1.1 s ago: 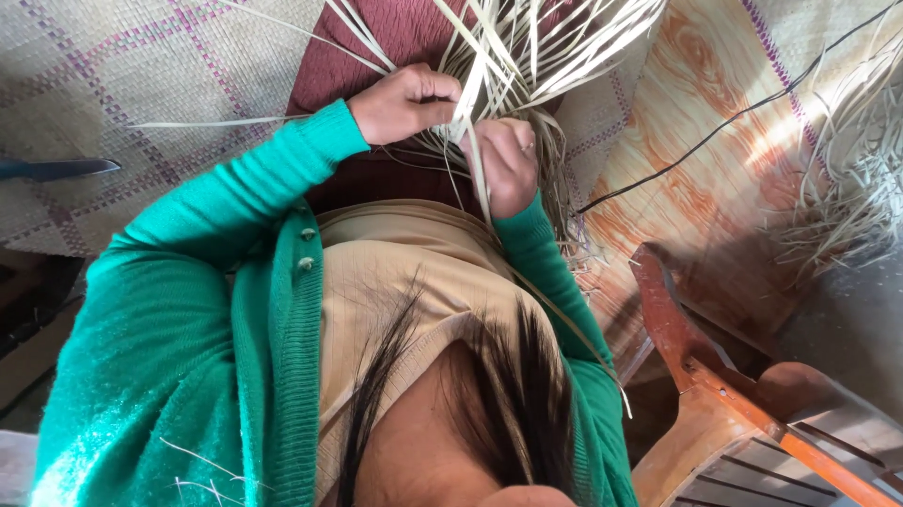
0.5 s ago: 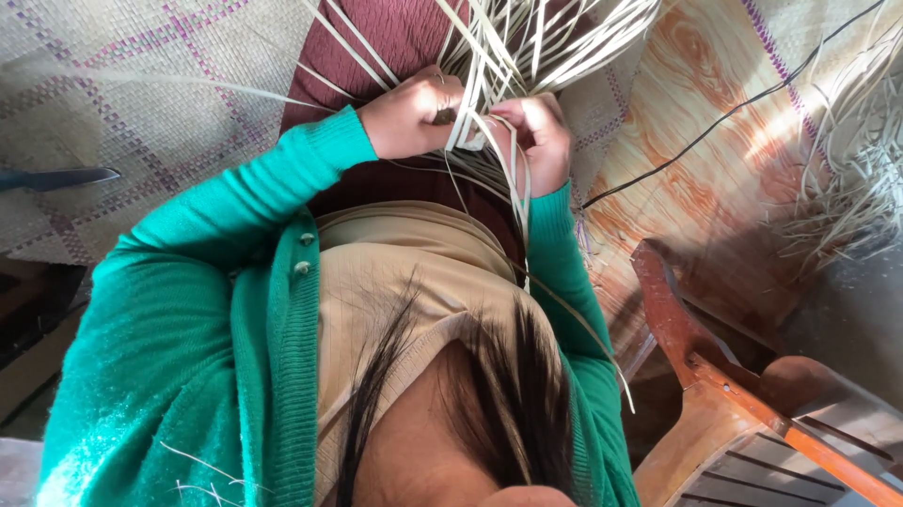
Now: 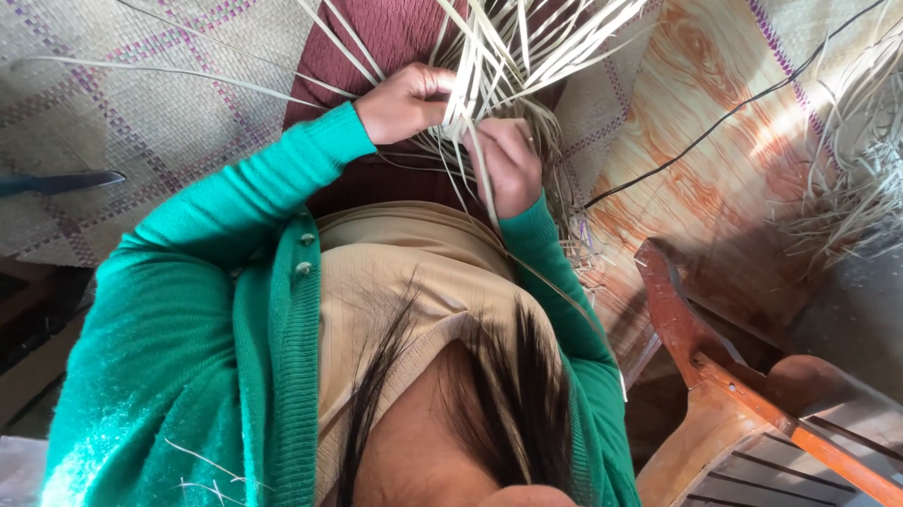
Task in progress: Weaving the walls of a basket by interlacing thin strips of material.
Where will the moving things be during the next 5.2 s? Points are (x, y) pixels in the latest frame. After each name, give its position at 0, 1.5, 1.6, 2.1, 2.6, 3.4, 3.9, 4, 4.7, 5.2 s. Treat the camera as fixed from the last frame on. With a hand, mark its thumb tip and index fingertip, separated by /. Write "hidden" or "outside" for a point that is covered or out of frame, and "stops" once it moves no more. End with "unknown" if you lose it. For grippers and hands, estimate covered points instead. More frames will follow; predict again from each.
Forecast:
partly woven straw basket: (459, 127) (459, 119) (459, 119) (466, 120) (472, 119) (478, 116) (475, 113) (477, 115) (483, 123) (466, 113)
left hand: (457, 119)/(481, 107) (458, 110)/(472, 111) (467, 116)/(468, 113) (465, 108)/(465, 105) (477, 109)/(479, 96) (470, 104)/(462, 106) (475, 114)/(466, 114) (475, 111)/(472, 112) (477, 116)/(474, 103) unknown
right hand: (463, 140)/(465, 131) (486, 132)/(480, 123) (513, 119)/(487, 120) (518, 112)/(494, 102) (516, 111)/(499, 102) (588, 74)/(582, 43) (631, 116)/(713, 80) (553, 114)/(575, 89) (452, 176)/(475, 168) (450, 175)/(464, 164)

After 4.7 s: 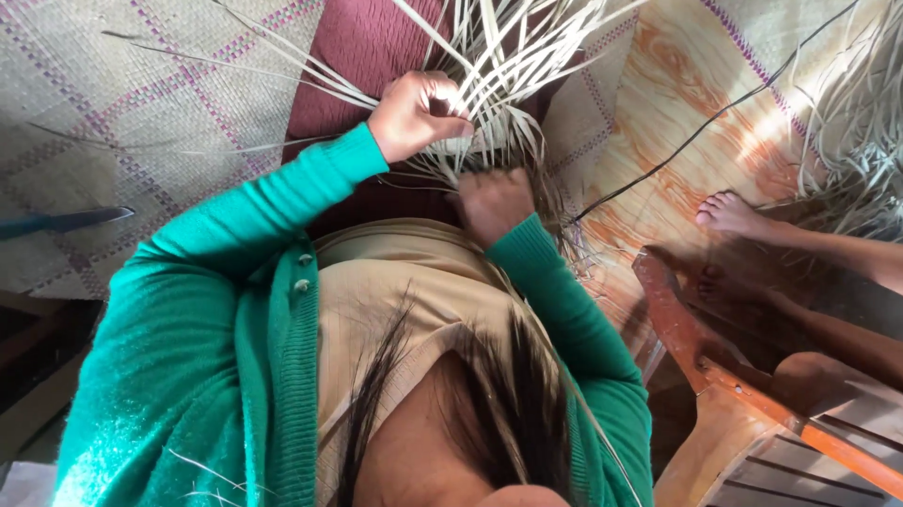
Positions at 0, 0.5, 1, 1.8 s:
partly woven straw basket: (473, 141) (457, 132) (454, 119) (469, 137)
right hand: (447, 192)/(469, 183) (446, 192)/(459, 181) (526, 298)/(560, 227) (496, 141)/(489, 131)

